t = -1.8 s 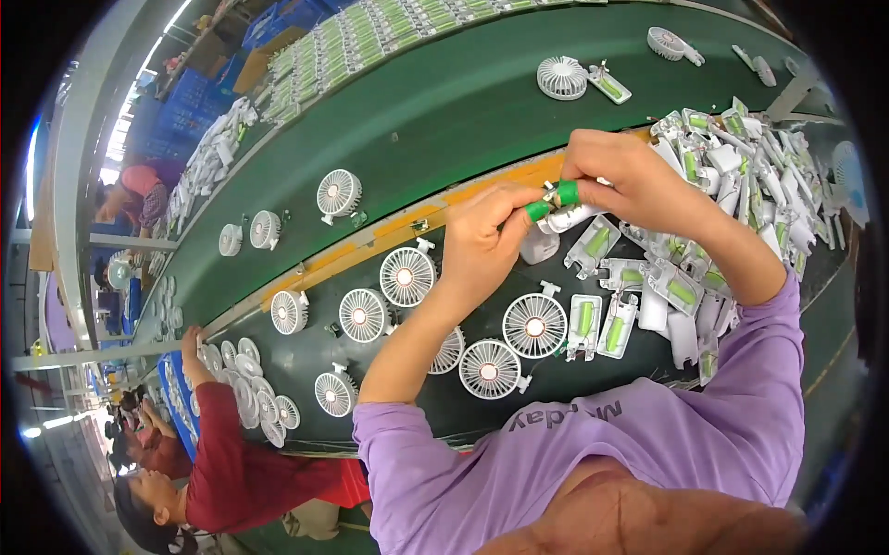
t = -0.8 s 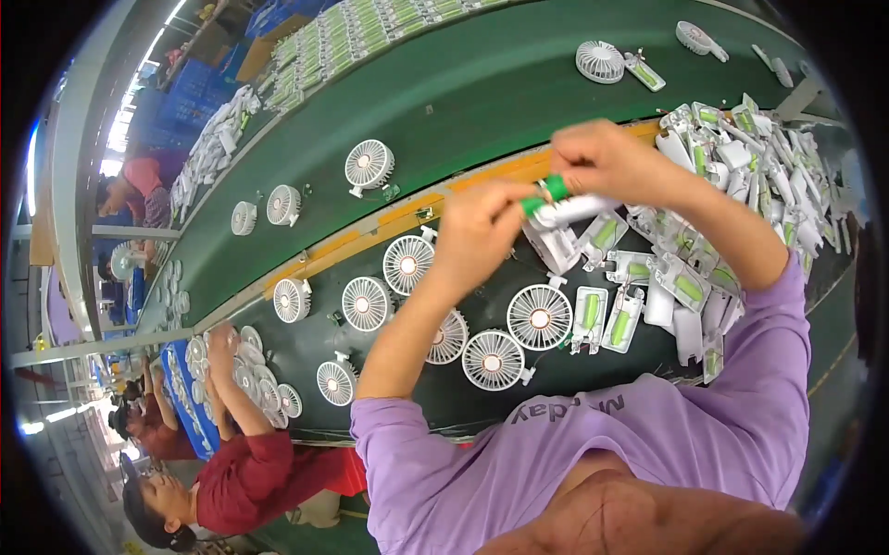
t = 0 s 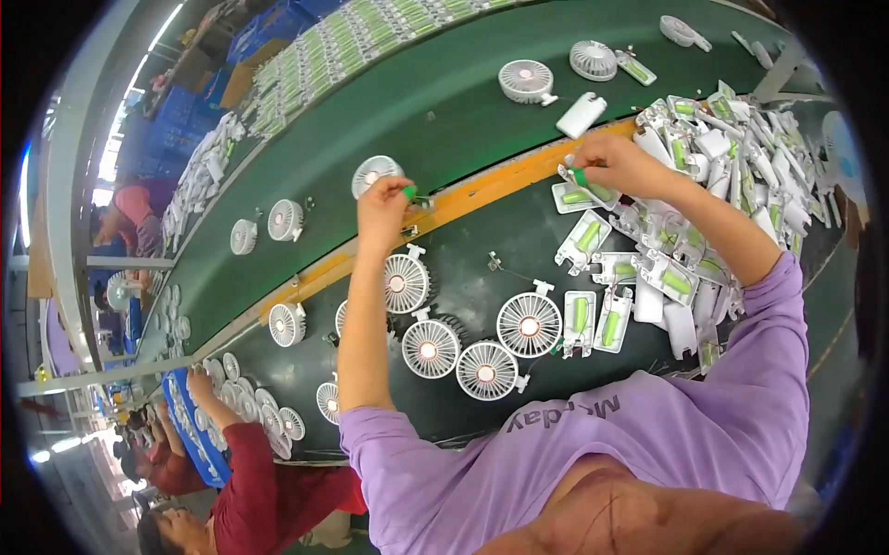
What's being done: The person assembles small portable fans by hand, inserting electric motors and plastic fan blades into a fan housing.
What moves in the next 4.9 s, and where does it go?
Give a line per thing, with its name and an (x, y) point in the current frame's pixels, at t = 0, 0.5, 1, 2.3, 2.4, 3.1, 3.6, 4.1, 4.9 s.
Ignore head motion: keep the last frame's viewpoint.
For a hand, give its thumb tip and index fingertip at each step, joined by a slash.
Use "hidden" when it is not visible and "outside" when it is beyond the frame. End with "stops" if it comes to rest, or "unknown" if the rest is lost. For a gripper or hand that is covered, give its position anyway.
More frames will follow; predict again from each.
white round fan head: (375, 175) (396, 178) (458, 183) (517, 248) (516, 250) (553, 45) stops
white handle shell with green battery: (576, 176) (547, 193) (528, 219) (541, 239) (544, 236) (450, 75) stops
white round fan head: (285, 219) (285, 219) (285, 219) (285, 219) (285, 219) (285, 219) (285, 219) (370, 162) (478, 172)
white handle shell with green battery: hidden hidden hidden hidden hidden hidden (609, 146) (566, 181) (530, 188)
left hand: (408, 196)/(408, 186) (445, 225)/(446, 219) (477, 199)/(478, 182) (506, 228)/(515, 222) (509, 223)/(518, 216) (425, 139)/(402, 112) (394, 169)/(385, 163) (384, 210)/(382, 191) (464, 180)/(465, 169)
right hand: (585, 177)/(582, 172) (556, 167)/(544, 159) (527, 188)/(519, 188) (543, 212)/(544, 201) (544, 206)/(545, 196) (643, 111)/(644, 111) (603, 128)/(601, 134) (554, 173)/(543, 164) (536, 174)/(528, 170)

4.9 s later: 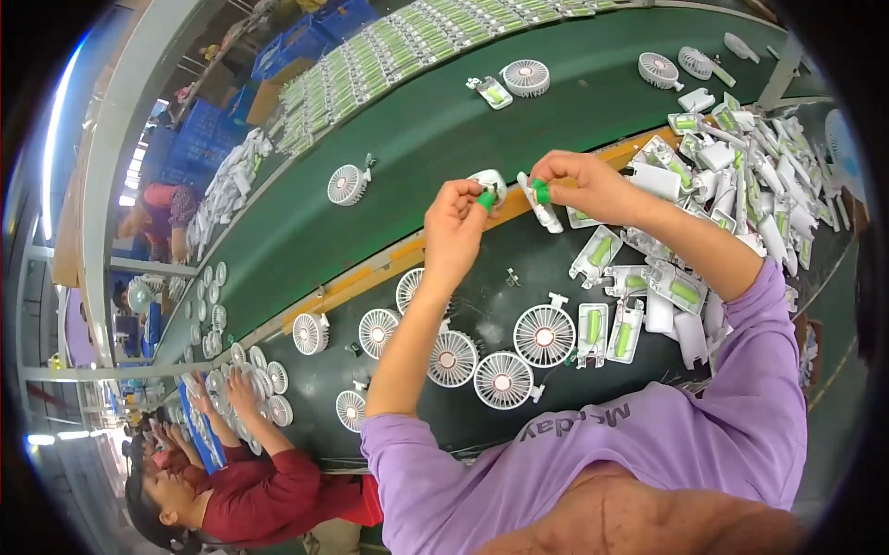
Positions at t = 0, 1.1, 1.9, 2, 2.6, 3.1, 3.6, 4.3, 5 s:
white round fan head: (486, 185) (530, 206) (546, 123) stops
white handle shell with green battery: (540, 204) (568, 227) (495, 106) stops
white round fan head: (347, 185) (347, 185) (347, 185) (347, 185) (418, 139) (512, 165) (565, 179) (591, 225) (585, 247)
white handle shell with green battery: hidden hidden hidden hidden (661, 107) (595, 169) (580, 195) (587, 225) (595, 238)
left hand: (481, 199)/(482, 189) (531, 236)/(537, 226) (401, 163)/(396, 148) (396, 167)/(392, 154) (417, 176)/(415, 169) (465, 183)/(469, 168) (538, 199)/(540, 175) (546, 214)/(541, 181) (557, 221)/(558, 209)
right hand: (547, 192)/(541, 188) (565, 213)/(563, 204) (697, 97)/(704, 95) (693, 104)/(701, 104) (675, 97)/(673, 97) (593, 151)/(584, 147) (589, 186)/(578, 179) (591, 199)/(578, 192) (593, 206)/(594, 200)

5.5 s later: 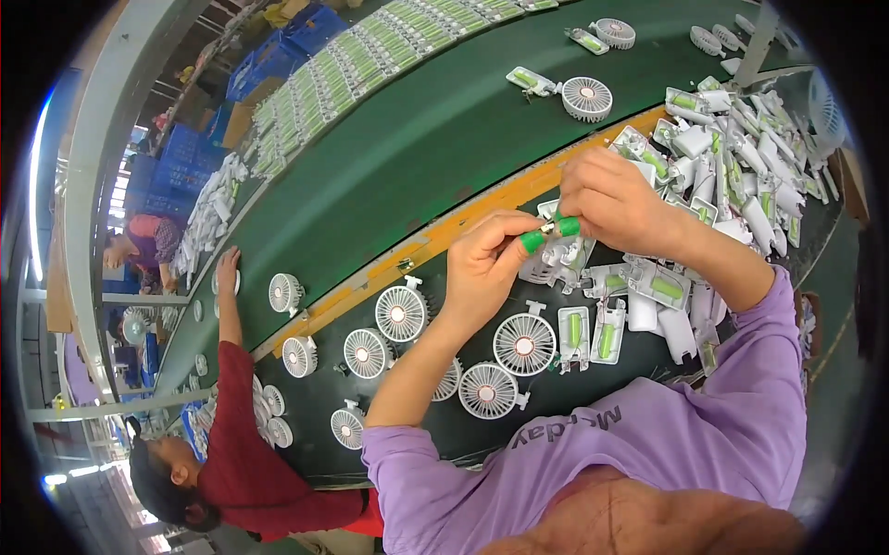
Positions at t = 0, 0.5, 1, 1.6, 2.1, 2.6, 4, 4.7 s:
white round fan head: (542, 264) (553, 261) (532, 179) (502, 101) stops
white handle shell with green battery: (563, 250) (577, 242) (503, 109) (467, 119) stops
white round fan head: (400, 314) (400, 314) (400, 314) (400, 314) (400, 314) (407, 313) (473, 296) (481, 301)
white handle shell with green battery: hidden hidden hidden (671, 101) (560, 193) (543, 204) (501, 263) (510, 270)
left hand: (529, 238)/(537, 225) (533, 240)/(540, 229) (460, 128)/(463, 123) (403, 254)/(397, 230) (424, 284)/(416, 265) (422, 263)/(418, 249) (487, 242)/(489, 218) (493, 257)/(498, 244)
right hand: (576, 219)/(573, 208) (567, 225)/(571, 214) (660, 105)/(658, 65) (674, 115)/(664, 96) (587, 195)/(565, 178) (583, 188)/(564, 178) (517, 218)/(516, 215) (525, 233)/(526, 220)

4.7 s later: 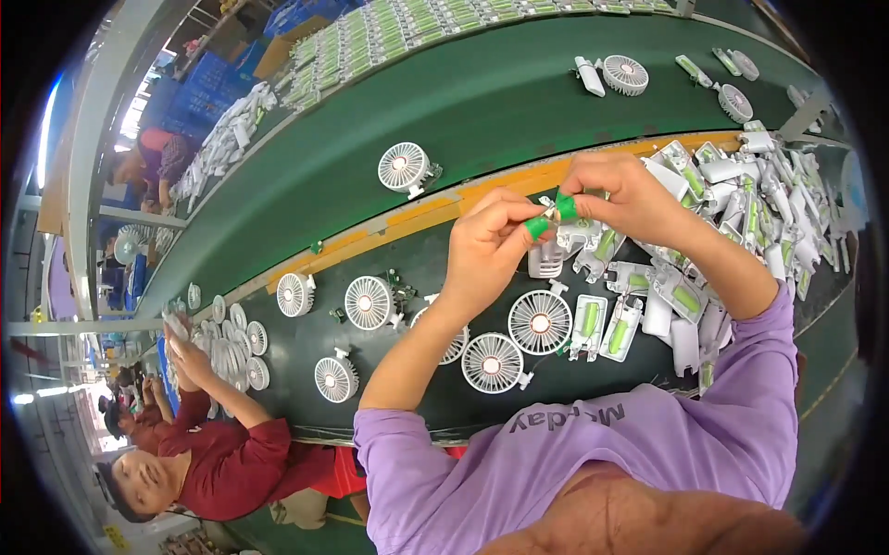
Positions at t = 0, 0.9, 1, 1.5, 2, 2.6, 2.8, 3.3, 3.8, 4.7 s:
white round fan head: (545, 255) (527, 143) (526, 113) (689, 94) stops
white handle shell with green battery: (572, 233) (559, 109) (559, 102) (669, 98) stops
white round fan head: (404, 166) (404, 166) (404, 166) (438, 159) (462, 167) (530, 198) (525, 206) (519, 208) (591, 100) (591, 100)
white handle shell with green battery: (556, 230) (556, 230) (556, 230) (556, 230) (543, 206) (563, 223) (567, 230) (545, 163) (549, 88) (549, 88)
white round fan head: (539, 322) (539, 322) (539, 322) (539, 322) (539, 322) (539, 322) (539, 322) (539, 322) (539, 322) (538, 296)
white handle shell with green battery: (600, 250) (600, 250) (600, 250) (600, 250) (600, 250) (600, 250) (600, 250) (600, 250) (591, 257) (573, 236)
left hand: (535, 225)/(543, 213) (465, 179)/(463, 163) (462, 180)/(460, 163) (451, 201)/(452, 191) (497, 194)/(504, 165) (525, 215)/(527, 201) (525, 226)/(533, 214) (497, 156)/(501, 147) (514, 260)/(494, 257) (537, 231)/(541, 216)
right hand: (573, 209)/(575, 197) (551, 79)/(552, 84) (560, 76)/(553, 69) (528, 227)/(527, 221) (547, 182)/(536, 179) (560, 203)/(561, 196) (564, 210)/(567, 200) (563, 139)/(561, 128) (610, 268)/(597, 270) (580, 219)/(573, 214)

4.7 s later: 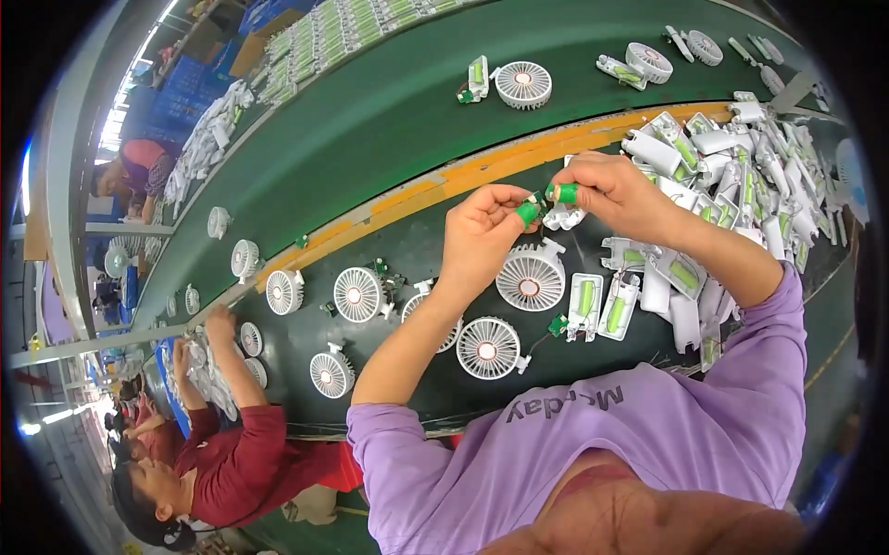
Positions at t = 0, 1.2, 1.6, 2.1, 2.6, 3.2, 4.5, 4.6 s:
white round fan head: (531, 279) (547, 283) (527, 138) (629, 53) stops
white handle shell with green battery: (564, 214) (581, 244) (494, 80) (559, 19) stops
white round fan head: (358, 294) (358, 294) (358, 294) (358, 294) (358, 294) (395, 238) (499, 212) (497, 211)
white handle shell with green battery: hidden hidden hidden (656, 132) (588, 193) (572, 198) (563, 238) (562, 242)
left hand: (526, 210)/(529, 194) (549, 235)/(554, 227) (482, 111)/(483, 101) (400, 243)/(395, 234) (379, 268)/(358, 261) (415, 229)/(407, 205) (529, 236)/(535, 224) (531, 236)/(537, 224)
right hand: (570, 196)/(562, 191) (572, 230)/(580, 221) (644, 106)/(638, 97) (667, 120)/(669, 122) (579, 175)/(575, 175) (562, 175)/(554, 181) (571, 221)/(571, 210) (569, 221)/(570, 209)

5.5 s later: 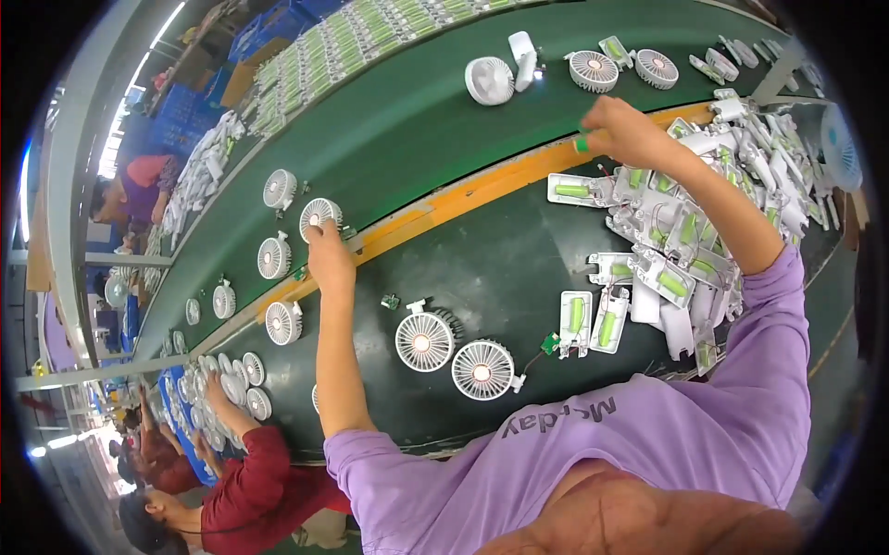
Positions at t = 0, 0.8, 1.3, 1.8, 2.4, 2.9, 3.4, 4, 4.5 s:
white round fan head: (321, 218) (327, 208) (372, 199) (502, 248) (512, 269) (515, 255) (555, 91) stops
white handle shell with green battery: hidden hidden (564, 194) (517, 234) (538, 241) (536, 217) (543, 62) stops
white round fan head: (279, 189) (279, 189) (279, 189) (279, 189) (279, 189) (279, 189) (279, 189) (445, 161) (508, 244)
white handle shell with green battery: hidden hidden hidden hidden hidden hidden hidden (563, 196) (541, 209)
left hand: (333, 243)/(331, 227) (348, 236)/(348, 220) (406, 197)/(407, 171) (480, 213)/(480, 197) (500, 229)/(509, 217) (495, 199)/(495, 187) (381, 163)/(372, 140) (448, 178)/(453, 162) (498, 200)/(494, 168)
right hand: (587, 136)/(588, 121) (586, 158)/(566, 145) (557, 168)/(549, 169) (518, 198)/(514, 194) (540, 213)/(543, 200) (520, 180)/(530, 176) (571, 100)/(561, 89) (570, 168)/(560, 167) (535, 180)/(526, 185)

